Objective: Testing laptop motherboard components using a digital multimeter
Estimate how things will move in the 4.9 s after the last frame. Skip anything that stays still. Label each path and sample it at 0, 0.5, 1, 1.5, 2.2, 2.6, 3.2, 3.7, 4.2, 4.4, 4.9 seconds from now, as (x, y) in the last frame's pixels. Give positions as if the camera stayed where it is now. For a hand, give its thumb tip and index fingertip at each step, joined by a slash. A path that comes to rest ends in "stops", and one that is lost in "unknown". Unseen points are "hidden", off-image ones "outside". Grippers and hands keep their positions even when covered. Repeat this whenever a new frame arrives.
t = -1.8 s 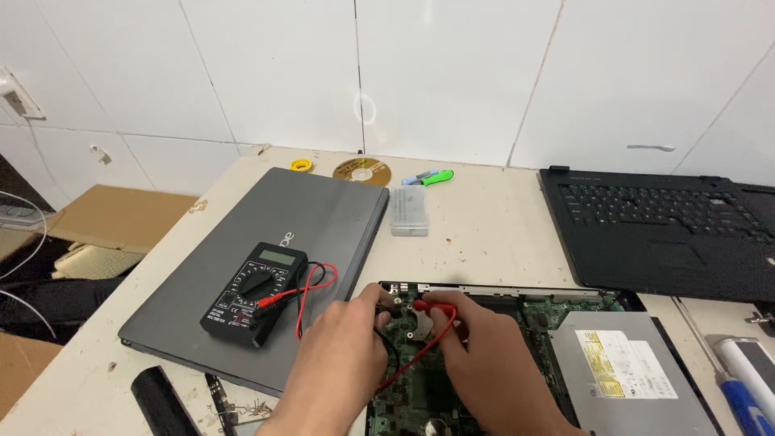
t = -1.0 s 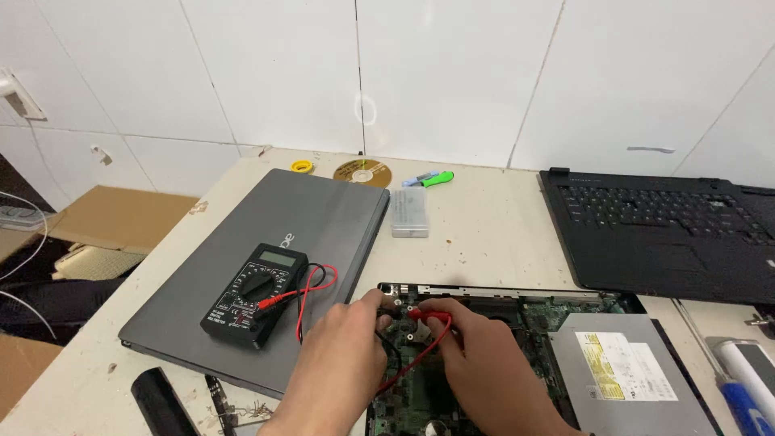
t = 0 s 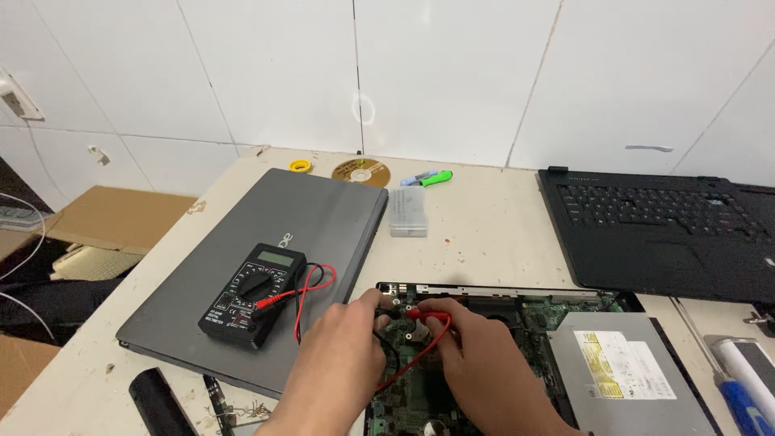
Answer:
left hand: (374, 331)/(386, 315) (372, 330)/(384, 316) (361, 340)/(384, 316) (369, 333)/(385, 317) (360, 337)/(388, 320) (364, 337)/(386, 321) (369, 334)/(387, 318) (362, 338)/(388, 321) (359, 336)/(387, 317) (375, 328)/(386, 315) (368, 330)/(384, 315)

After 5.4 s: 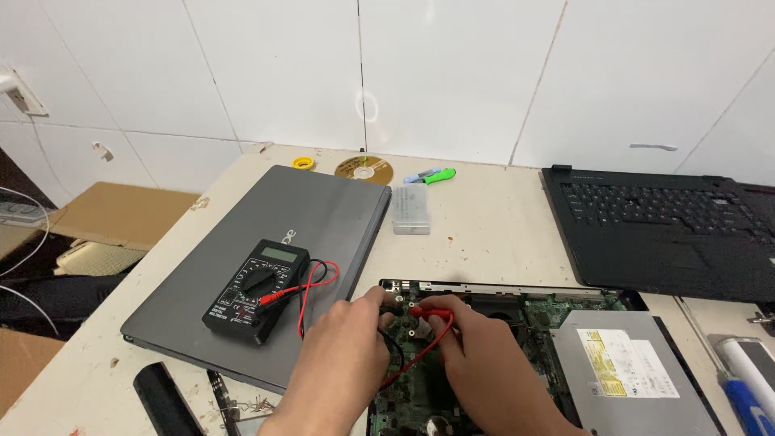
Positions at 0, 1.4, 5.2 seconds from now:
black multimeter probe: (391, 309) (391, 312) (409, 293)
left hand: (369, 332)/(387, 310) (375, 330)/(390, 320) (412, 291)/(404, 317)
right hand: (434, 319)/(416, 315) (435, 319)/(419, 314) (539, 309)/(515, 266)

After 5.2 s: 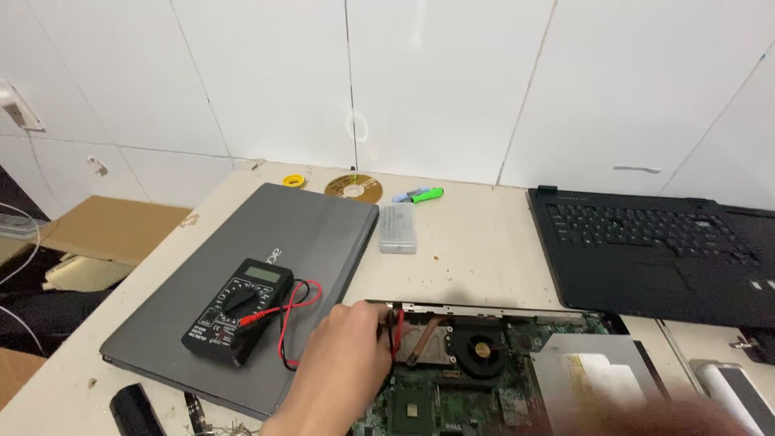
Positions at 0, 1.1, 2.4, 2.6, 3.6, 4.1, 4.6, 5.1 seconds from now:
red multimeter probe: (398, 329) (407, 345) (391, 335) stops
black multimeter probe: (390, 325) (357, 330) (361, 329) stops
left hand: (392, 323)/(385, 348) (365, 338)/(374, 330) (337, 353)/(364, 327) (340, 352)/(368, 326) (347, 352)/(370, 331) (344, 353)/(369, 329) (355, 347)/(368, 326) (354, 346)/(368, 327)
right hand: (506, 350)/(487, 305) (426, 338)/(419, 339) (409, 341)/(392, 334) stops

